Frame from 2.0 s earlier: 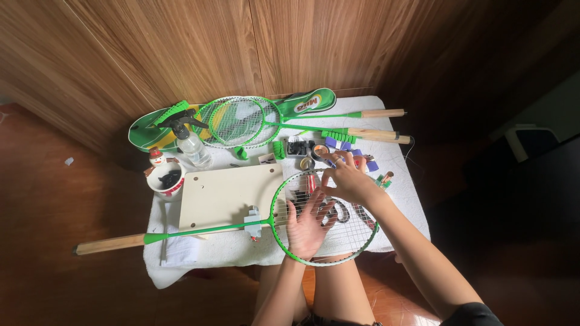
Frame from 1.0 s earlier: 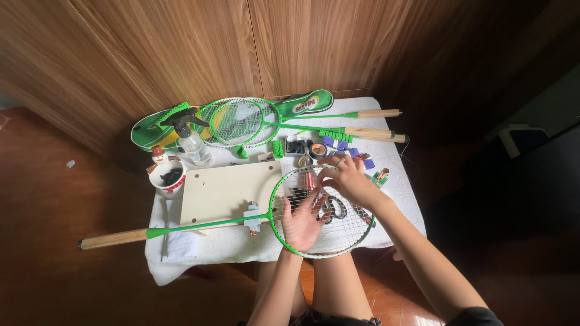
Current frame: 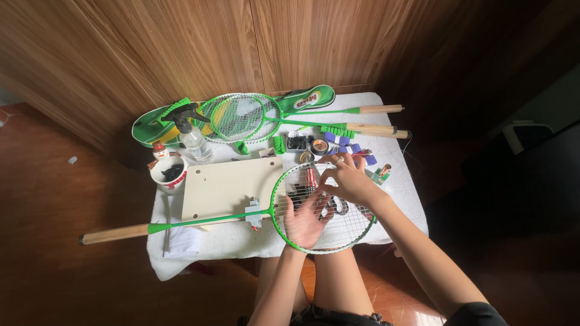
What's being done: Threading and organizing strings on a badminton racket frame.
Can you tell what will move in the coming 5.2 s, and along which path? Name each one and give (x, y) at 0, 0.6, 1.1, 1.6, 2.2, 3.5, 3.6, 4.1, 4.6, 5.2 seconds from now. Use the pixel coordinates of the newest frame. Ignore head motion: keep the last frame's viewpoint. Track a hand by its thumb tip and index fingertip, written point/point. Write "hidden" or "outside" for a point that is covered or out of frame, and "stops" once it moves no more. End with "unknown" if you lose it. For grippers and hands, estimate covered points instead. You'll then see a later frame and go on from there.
thin white racket string: (320, 187) (319, 189) (315, 191) (317, 195) (317, 195) (315, 201) (315, 202) (311, 203) (315, 207) (313, 209)
left hand: (283, 197)/(320, 189) (283, 202)/(315, 191) (280, 201)/(314, 195) (280, 200)/(317, 193) (279, 207)/(312, 198) (286, 208)/(316, 201) (286, 209)/(316, 202) (284, 213)/(310, 206) (287, 213)/(316, 208) (283, 217)/(312, 211)
right hand: (322, 191)/(323, 186) (320, 191)/(323, 185) (316, 195)/(312, 189) (320, 197)/(319, 191) (319, 199)/(322, 193) (316, 204)/(318, 199) (315, 208)/(317, 200) (311, 206)/(310, 200) (320, 213)/(314, 208) (313, 214)/(315, 206)

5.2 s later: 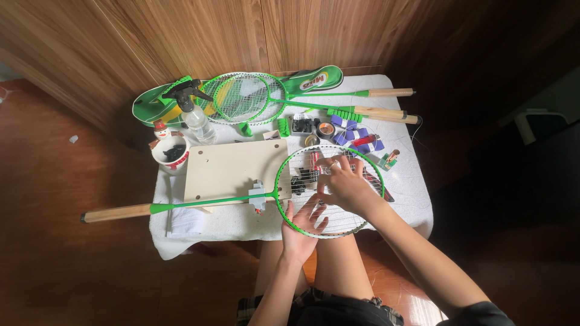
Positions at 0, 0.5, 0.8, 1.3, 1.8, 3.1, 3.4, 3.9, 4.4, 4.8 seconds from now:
thin white racket string: (320, 195) (316, 201) (318, 203) (320, 203) (317, 203) (319, 211) (319, 216) (327, 218) stops
left hand: (289, 202)/(318, 196) (288, 203)/(319, 200) (289, 203)/(319, 203) (290, 205)/(321, 203) (286, 211)/(316, 205) (286, 220)/(310, 212) (287, 218)/(315, 213) (293, 218)/(327, 217) (291, 223)/(320, 221) (287, 222)/(318, 223)
right hand: (319, 200)/(322, 192) (321, 205)/(316, 202) (323, 207)/(321, 205) (322, 209)/(322, 198) (319, 204)/(322, 198) (322, 213)/(322, 205) (326, 218)/(321, 216) (332, 219)/(330, 214) (325, 222)/(325, 209) (324, 224)/(324, 213)

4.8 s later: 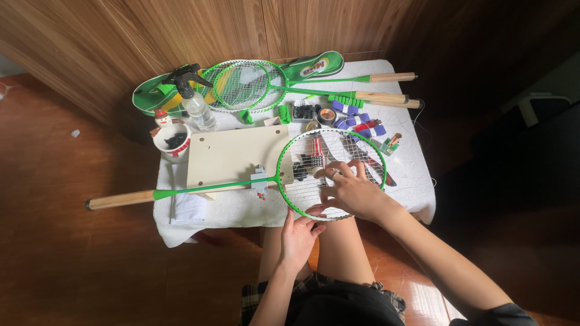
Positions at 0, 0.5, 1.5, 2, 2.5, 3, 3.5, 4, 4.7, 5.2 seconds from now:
thin white racket string: (324, 205) (326, 210) (361, 230) (358, 229) (359, 222) (350, 214) (351, 212) (350, 212) (350, 216) (360, 219)
left hand: (288, 208)/(319, 209) (294, 210)/(321, 212) (356, 228)/(365, 228) (358, 227)/(361, 223) (352, 229)/(361, 232) (342, 223)/(356, 232) (349, 224)/(354, 219) (341, 215)/(353, 219) (340, 214)/(341, 231) (340, 214)/(340, 232)
right hand: (324, 208)/(325, 198) (335, 216)/(322, 211) (375, 248)/(372, 242) (369, 236)/(369, 227) (362, 232)/(364, 227) (350, 200)/(352, 196) (349, 200)/(354, 198) (348, 201)/(352, 202) (357, 222)/(362, 221) (370, 228)/(368, 233)

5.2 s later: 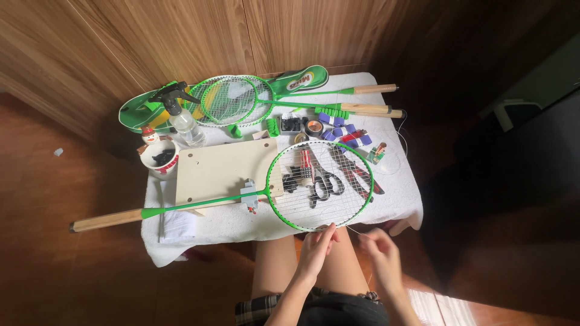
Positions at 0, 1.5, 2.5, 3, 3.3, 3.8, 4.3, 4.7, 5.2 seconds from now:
thin white racket string: (353, 230) (375, 263) (375, 258) (340, 234) (363, 241) (401, 247) (348, 231) (374, 254) (354, 245)
right hand: (363, 238)/(361, 243) (415, 304)/(418, 308) (427, 294)/(433, 292) (347, 235)/(346, 236) (384, 256)/(380, 253) (472, 280)/(470, 270) (349, 237)/(351, 245) (408, 282)/(406, 280) (388, 240)/(386, 236)

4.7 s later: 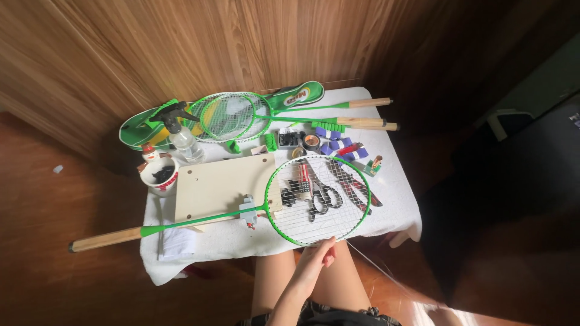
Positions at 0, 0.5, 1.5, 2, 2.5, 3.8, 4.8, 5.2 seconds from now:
thin white racket string: (374, 265) (353, 256) (370, 268) (358, 252) (380, 269) (366, 252) (363, 250) (362, 250)
left hand: (333, 238)/(331, 256) (332, 239)/(330, 259) (335, 242)/(332, 260) (337, 241)/(335, 258) (340, 241)/(338, 259) (344, 253)/(345, 267) (329, 237)/(332, 258) (329, 237)/(333, 258)
right hand: (410, 295)/(409, 293) (388, 251)/(387, 248) (440, 296)/(439, 288) (367, 265)/(367, 265) unknown

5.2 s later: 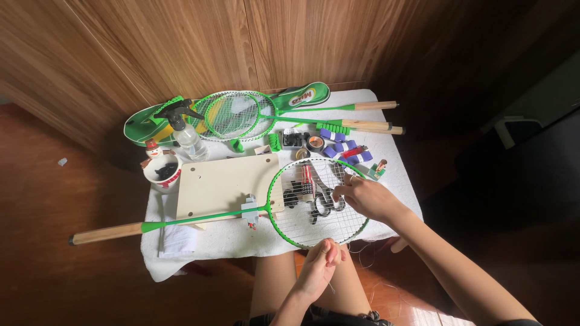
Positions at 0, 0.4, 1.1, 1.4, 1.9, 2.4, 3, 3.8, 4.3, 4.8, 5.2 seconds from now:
thin white racket string: (357, 252) (358, 251) (357, 250) (356, 249) (361, 261) (340, 279) (329, 287) (328, 291) (327, 290) (335, 279) (340, 276)
left hand: (325, 238)/(328, 259) (325, 239)/(328, 259) (324, 238)/(327, 259) (322, 238)/(326, 259) (324, 249)/(326, 270) (325, 273)/(331, 288) (317, 256)/(321, 263) (334, 248)/(343, 230) (331, 250)/(340, 235) (327, 247)/(336, 237) (327, 248)/(334, 236)
right hand: (343, 199)/(337, 197) (342, 189)/(334, 189) (340, 171)/(330, 168) (339, 173)/(331, 162) (378, 242)/(370, 217) (345, 256)/(348, 261) (339, 252)/(350, 258) (335, 251)/(354, 250) (334, 249)/(350, 246) (339, 251)/(343, 239) (343, 250)/(342, 238)

